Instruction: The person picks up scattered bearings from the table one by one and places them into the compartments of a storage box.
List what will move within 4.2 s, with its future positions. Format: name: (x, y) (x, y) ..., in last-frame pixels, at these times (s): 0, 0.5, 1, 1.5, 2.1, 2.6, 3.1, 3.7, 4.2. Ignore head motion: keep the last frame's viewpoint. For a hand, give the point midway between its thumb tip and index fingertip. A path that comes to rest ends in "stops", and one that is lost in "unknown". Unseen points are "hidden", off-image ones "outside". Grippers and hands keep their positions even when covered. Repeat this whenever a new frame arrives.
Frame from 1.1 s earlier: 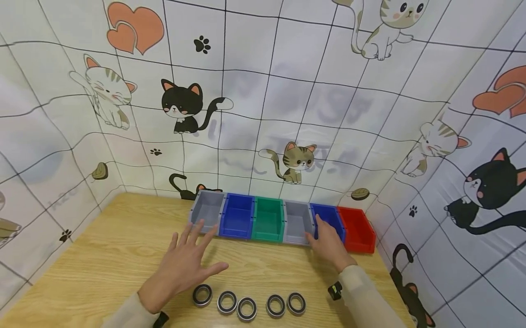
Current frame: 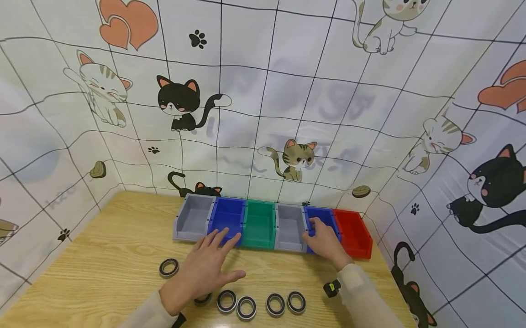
multicolored compartment storage box: (273, 226) (263, 234) (254, 241) (251, 241) stops
black and silver ring bearing: (169, 268) (169, 268) (169, 268) (169, 268) (171, 271) (170, 279) (170, 280) (170, 277) (165, 258)
left hand: (246, 254) (248, 259) (261, 267) (221, 273) (180, 279) (179, 282) (180, 286) (182, 281) (176, 260)
right hand: (310, 227) (301, 235) (296, 241) (292, 233) stops

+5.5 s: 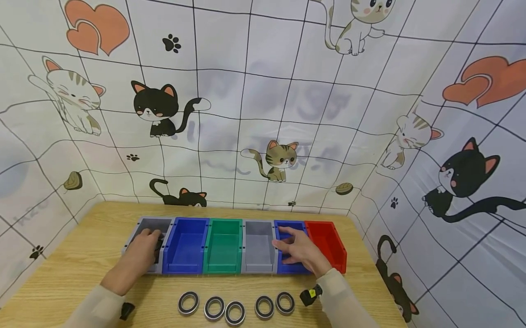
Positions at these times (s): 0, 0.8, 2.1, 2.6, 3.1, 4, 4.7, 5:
black and silver ring bearing: (188, 303) (188, 303) (188, 302) (189, 302) (189, 302) (187, 297) (184, 272) (184, 262)
left hand: (158, 242) (165, 245) (203, 303) (201, 307) (200, 308) (198, 303) (195, 275) (194, 263)

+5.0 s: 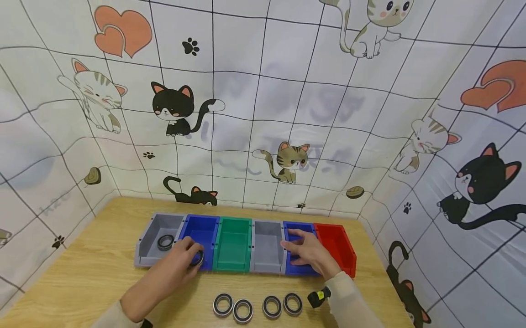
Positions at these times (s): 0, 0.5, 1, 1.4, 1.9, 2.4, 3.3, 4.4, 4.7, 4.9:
black and silver ring bearing: (196, 258) (203, 246) stops
left hand: (205, 260) (210, 247) (210, 242) (208, 241) (208, 245) (214, 264) (232, 303) (233, 311) stops

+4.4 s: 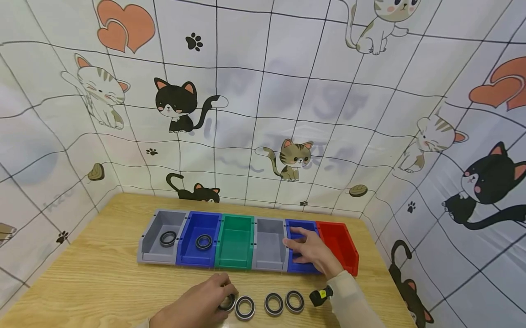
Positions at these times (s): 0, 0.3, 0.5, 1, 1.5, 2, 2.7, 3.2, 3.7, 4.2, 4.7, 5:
black and silver ring bearing: (226, 301) (226, 301) (226, 301) (226, 300) (227, 290) (231, 271) (239, 249) (243, 247) (242, 249) (240, 246) stops
left hand: (235, 308) (235, 309) (235, 308) (235, 307) (236, 294) (239, 276) (246, 252) (247, 245) (246, 243) (247, 240) (229, 225) (224, 228)

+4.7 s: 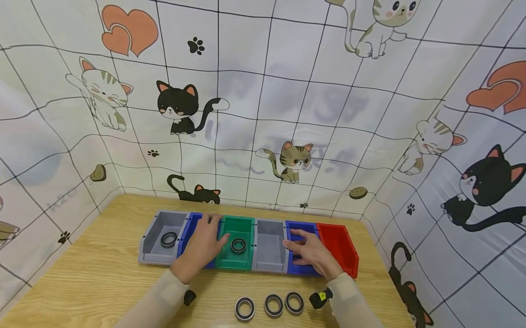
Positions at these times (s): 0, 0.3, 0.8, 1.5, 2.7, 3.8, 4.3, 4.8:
black and silver ring bearing: (245, 309) (245, 309) (245, 309) (245, 309) (244, 310) (254, 284) (269, 256) (268, 245)
right hand: (290, 237) (290, 238) (290, 236) (255, 277) (241, 320) (253, 291) (267, 261) (267, 248)

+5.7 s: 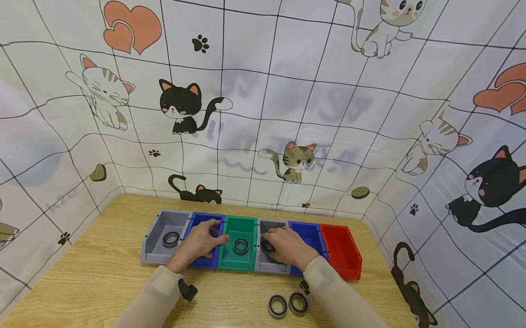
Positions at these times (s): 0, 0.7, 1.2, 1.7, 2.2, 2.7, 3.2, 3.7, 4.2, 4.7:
black and silver ring bearing: (278, 306) (278, 306) (278, 306) (278, 306) (278, 308) (278, 308) (277, 309) (276, 309) (277, 304) (283, 293)
right hand: (269, 248) (272, 255) (274, 278) (273, 313) (273, 318) (273, 318) (272, 319) (272, 318) (274, 315) (280, 301)

